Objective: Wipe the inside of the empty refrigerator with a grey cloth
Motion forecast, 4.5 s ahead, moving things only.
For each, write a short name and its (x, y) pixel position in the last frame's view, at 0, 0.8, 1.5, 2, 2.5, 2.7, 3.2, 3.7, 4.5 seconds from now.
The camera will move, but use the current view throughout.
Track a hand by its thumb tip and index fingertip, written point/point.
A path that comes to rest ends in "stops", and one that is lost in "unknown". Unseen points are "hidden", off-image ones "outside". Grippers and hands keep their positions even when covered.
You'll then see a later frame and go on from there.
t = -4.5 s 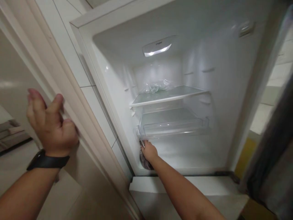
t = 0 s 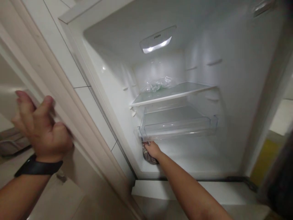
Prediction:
grey cloth: (149, 154) (188, 147) hidden hidden hidden (150, 154) (190, 153) (152, 159) (150, 148)
right hand: (145, 143)/(144, 142) (188, 142)/(188, 141) unknown

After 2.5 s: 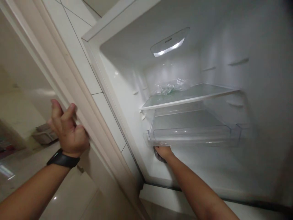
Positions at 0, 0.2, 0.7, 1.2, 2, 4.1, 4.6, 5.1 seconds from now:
grey cloth: hidden (159, 159) (205, 164) (161, 165) (160, 153) hidden hidden (158, 159)

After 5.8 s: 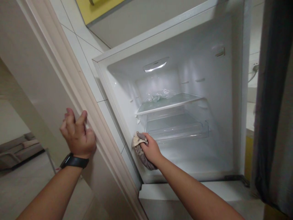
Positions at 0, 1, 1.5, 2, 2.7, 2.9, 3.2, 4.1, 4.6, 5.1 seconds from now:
grey cloth: (142, 150) (136, 153) (172, 197) (209, 162) (203, 161) (198, 159) (168, 163) (203, 159) (150, 170) (171, 181)
right hand: (142, 142)/(139, 135) (138, 156)/(136, 146) (177, 200)/(168, 184) (209, 152)/(207, 141) (204, 161)/(199, 154) (196, 153)/(194, 153) (166, 161)/(165, 159) (199, 152)/(200, 150) (150, 158)/(147, 152) (174, 181)/(171, 178)

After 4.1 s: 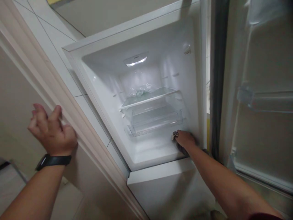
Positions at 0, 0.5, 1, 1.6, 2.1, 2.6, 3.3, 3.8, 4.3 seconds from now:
grey cloth: (180, 142) (137, 158) (155, 164) (137, 163) (168, 149) (156, 153) (91, 78) (109, 104) (120, 134)
right hand: (177, 136)/(178, 135) (136, 147)/(133, 143) (157, 162)/(154, 161) (138, 172)/(135, 168) (170, 150)/(165, 144) (156, 154)/(155, 149) (88, 68)/(85, 58) (109, 101)/(108, 93) (120, 129)/(120, 124)

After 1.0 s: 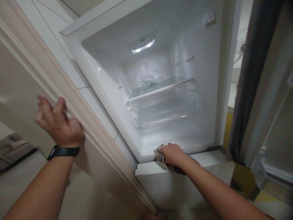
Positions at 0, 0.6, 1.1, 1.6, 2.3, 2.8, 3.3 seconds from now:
grey cloth: (163, 158) (145, 156) (177, 144) (164, 147) (93, 67) (114, 97) (127, 127)
right hand: (166, 157)/(163, 156) (146, 165)/(142, 161) (179, 146)/(174, 139) (165, 148)/(163, 143) (89, 56)/(85, 43) (114, 93)/(112, 84) (127, 123)/(126, 117)

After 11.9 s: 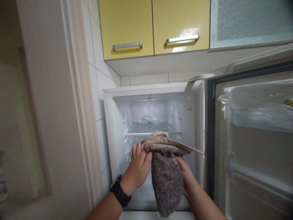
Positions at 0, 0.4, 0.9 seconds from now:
grey cloth: (166, 168) (187, 84) (121, 92)
left hand: (147, 153)/(151, 143) (123, 101)/(118, 84) (119, 100)/(102, 85)
right hand: (171, 152)/(166, 149) (175, 93)/(190, 81) (123, 95)/(120, 85)

